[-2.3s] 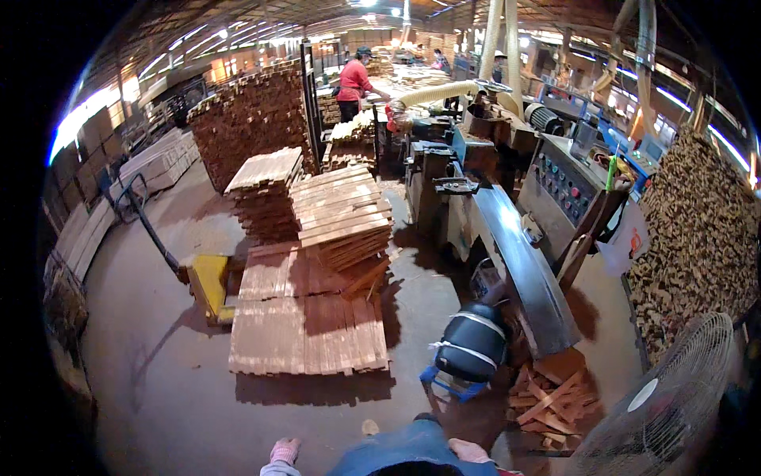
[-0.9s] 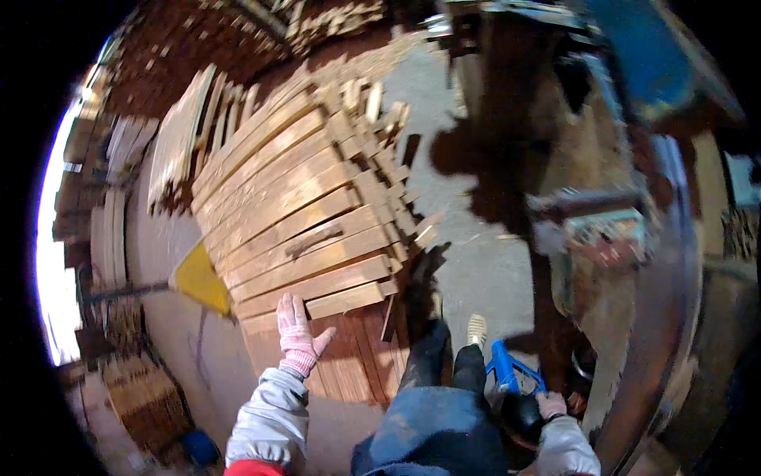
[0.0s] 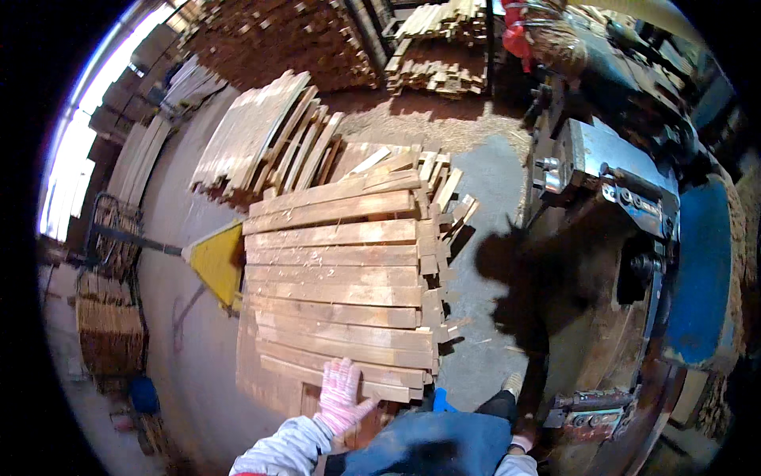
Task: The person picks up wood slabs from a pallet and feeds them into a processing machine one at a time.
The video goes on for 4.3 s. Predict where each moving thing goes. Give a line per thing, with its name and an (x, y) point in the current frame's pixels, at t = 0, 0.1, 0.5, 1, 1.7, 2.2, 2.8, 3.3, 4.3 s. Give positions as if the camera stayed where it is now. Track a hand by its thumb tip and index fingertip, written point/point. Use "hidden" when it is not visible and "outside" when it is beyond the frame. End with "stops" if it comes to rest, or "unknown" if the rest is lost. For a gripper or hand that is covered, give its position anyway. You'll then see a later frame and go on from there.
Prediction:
pair of wood slats: (342, 376) (342, 376) (346, 380) (347, 381) outside (681, 430) outside (647, 445) hidden
pair of wood slats: hidden hidden hidden (346, 363) (346, 363) (346, 363) (347, 345) (386, 403) (711, 439)
left hand: (375, 405)/(358, 368) (368, 407)/(353, 373) (361, 391)/(359, 370) (353, 387)/(353, 363) outside (347, 351)/(332, 317) (326, 320)/(328, 307) (369, 374)/(382, 357) (348, 351)/(337, 317)
right hand: (507, 420)/(511, 424) (510, 415)/(514, 418) (481, 400)/(486, 401) (480, 391)/(481, 383) outside outside outside (618, 464)/(628, 456) outside

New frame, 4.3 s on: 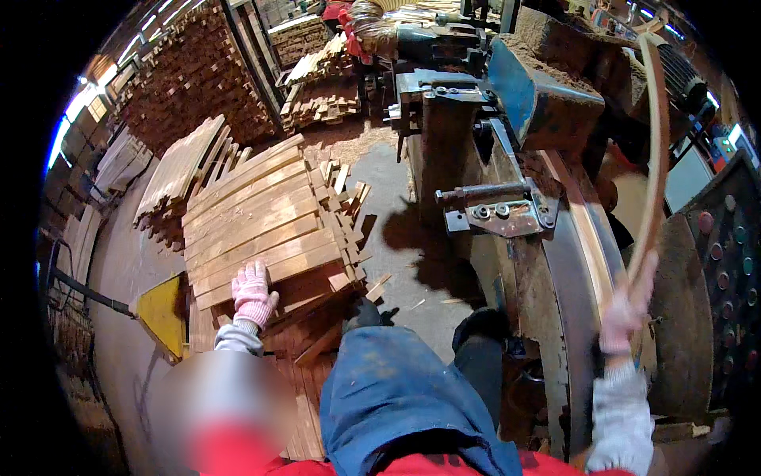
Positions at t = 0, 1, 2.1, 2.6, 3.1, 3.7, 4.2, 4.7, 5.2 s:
pair of wood slats: (654, 167) (580, 220) hidden hidden hidden hidden hidden hidden hidden
pair of wood slats: (274, 269) (284, 254) (670, 270) (660, 264) (615, 283) (506, 209) hidden hidden hidden
pair of wood slats: (327, 339) (327, 339) (327, 339) hidden hidden (409, 278) (614, 345) (615, 142) (606, 323)
left hand: (277, 293)/(261, 258) (256, 267)/(262, 225) (331, 360)/(325, 354) (371, 356)/(362, 359) (348, 363)/(338, 372) (352, 290)/(376, 270) (363, 324)/(357, 316) (357, 368)/(351, 368) (346, 366)/(338, 365)
right hand: (625, 278)/(650, 256) (597, 282)/(593, 259) (640, 323)/(667, 303) (626, 329)/(651, 305) (628, 345)/(640, 323) (456, 355)/(445, 273) (591, 448)/(628, 423) (622, 265)/(651, 242) (593, 416)/(611, 388)

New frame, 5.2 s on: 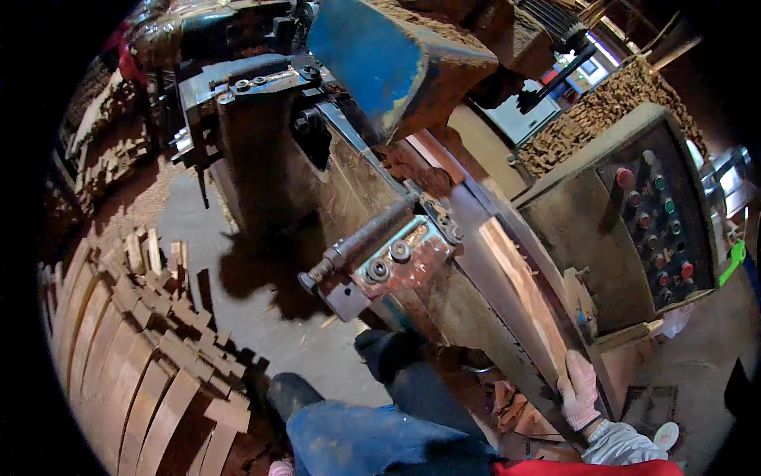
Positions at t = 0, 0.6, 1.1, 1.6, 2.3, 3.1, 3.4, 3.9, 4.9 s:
pair of wood slats: (526, 292) (433, 154) hidden hidden hidden hidden hidden hidden hidden
wood slat: hidden (311, 465) (536, 313) (485, 197) (487, 170) hidden hidden hidden hidden
pair of wood slats: (164, 422) (164, 422) (164, 422) (150, 437) (533, 316) (501, 213) (533, 279) (535, 219) hidden
pair of wood slats: hidden hidden hidden (131, 422) (131, 422) (131, 422) (134, 412) (300, 355) (503, 119)
left hand: (291, 453)/(282, 454) outside (375, 385)/(386, 348) (160, 425)/(142, 400) (389, 334)/(426, 281) (137, 426)/(114, 401) (139, 425)/(112, 394) (338, 339)/(356, 299) (137, 417)/(96, 385)
right hand: (564, 377)/(571, 351) (474, 233)/(472, 194) (562, 368)/(565, 344) (509, 259)/(507, 241) (568, 399)/(585, 367) (547, 324)/(561, 296) (571, 368)/(573, 355) (502, 336)/(510, 283) (520, 261)/(546, 226)

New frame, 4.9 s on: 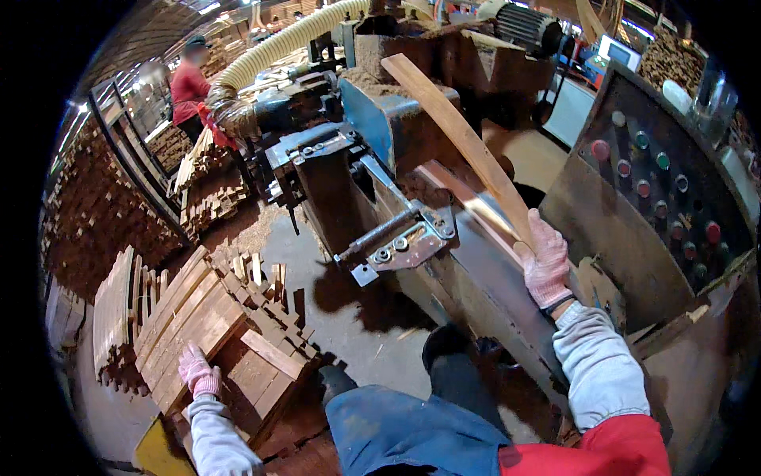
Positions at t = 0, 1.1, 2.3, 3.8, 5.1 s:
pair of wood slats: (466, 140) (469, 230) hidden hidden hidden
pair of wood slats: (202, 357) (285, 295) (496, 161) (435, 182) hidden
pair of wood slats: hidden hidden (191, 314) (573, 296) (472, 212)
left hand: (216, 373)/(189, 344) (381, 298)/(384, 278) (201, 307)/(190, 310) (340, 313)/(335, 276) (218, 375)/(209, 351)
right hand: (524, 255)/(537, 218) (471, 324)/(462, 263) (557, 294)/(567, 255) (606, 395)/(623, 364) (531, 284)/(526, 272)

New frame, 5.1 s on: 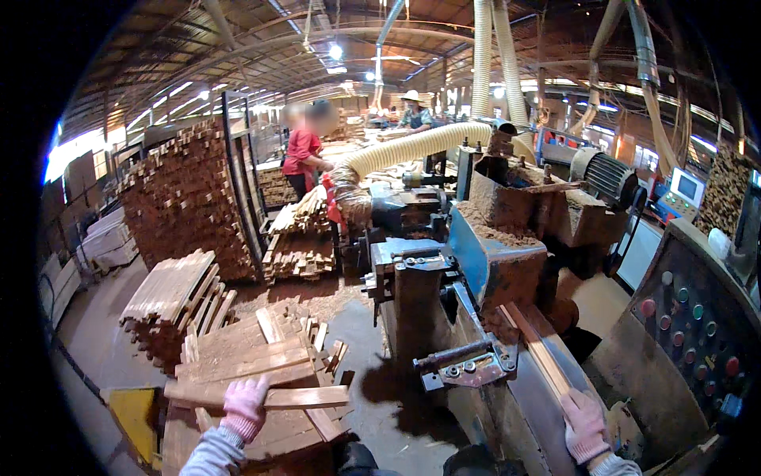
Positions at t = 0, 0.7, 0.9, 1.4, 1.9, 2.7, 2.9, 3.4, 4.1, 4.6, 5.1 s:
pair of wood slats: (537, 351) (519, 322) hidden hidden hidden hidden hidden hidden hidden hidden hidden
pair of wood slats: (262, 397) (584, 443) (604, 379) (549, 336) (554, 382) (498, 336) hidden hidden hidden hidden hidden
pair of wood slats: (247, 375) (247, 375) (247, 375) (255, 381) (255, 386) (566, 432) (590, 424) (559, 298) (553, 369) (523, 348) hidden
pair of wood slats: hidden hidden hidden (250, 368) (250, 368) (250, 368) (250, 368) (253, 372) (269, 401) (483, 360) (611, 372)
left hand: (263, 400)/(266, 379) (458, 407)/(482, 378) (347, 400)/(347, 367) (264, 395)/(251, 367) (254, 387)/(253, 369) (431, 380)/(443, 360) (294, 374)/(294, 354) (247, 368)/(245, 348) (270, 403)/(272, 383) (515, 410)/(538, 391) (287, 362)/(282, 347)
right hand: (568, 418)/(567, 407) outside outside/(624, 453) (580, 434)/(592, 402) (595, 472)/(597, 450) outside outside (582, 404)/(597, 377) (582, 447)/(580, 431) outside/(561, 435) outside/(632, 456)

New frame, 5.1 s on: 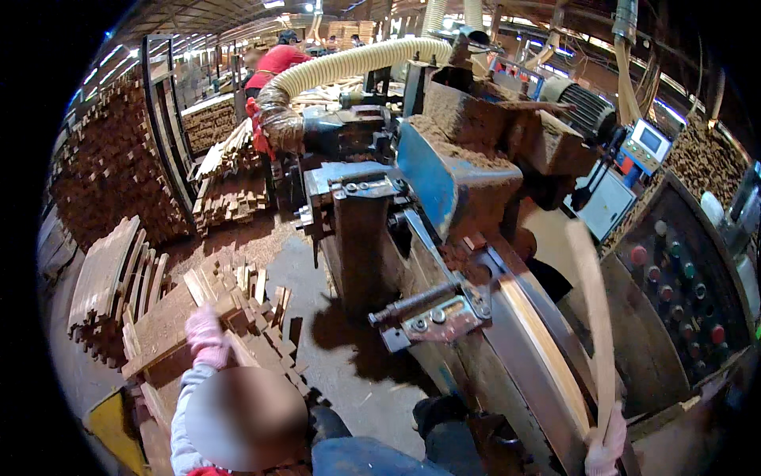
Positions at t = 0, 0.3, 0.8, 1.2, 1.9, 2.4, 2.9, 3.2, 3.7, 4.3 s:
pair of wood slats: (597, 321) (562, 229) (566, 392) (524, 300) (519, 271) hidden hidden hidden hidden hidden
pair of wood slats: (178, 339) (194, 329) (209, 364) (261, 373) (576, 406) (554, 217) (563, 386) (525, 312) (539, 324) hidden
pair of wood slats: (238, 347) (238, 347) (238, 347) (238, 347) (238, 347) (238, 347) (231, 330) (238, 358) (506, 310) (597, 292)
left hand: (233, 326)/(225, 309) (195, 337)/(189, 313) (209, 373)/(200, 350) (260, 358)/(265, 333) (454, 398)/(485, 370) (264, 381)/(232, 355) (257, 344)/(225, 337) (254, 361)/(225, 343) (514, 374)/(469, 325) (189, 409)/(158, 401)
right hand: (598, 437)/(620, 411) (571, 350)/(590, 321) outside/(598, 457) (555, 365)/(549, 349) outside/(609, 460) (558, 335)/(580, 304) (593, 475)/(599, 456) (568, 392)/(564, 374) (534, 445)/(557, 394) (596, 416)/(616, 388)

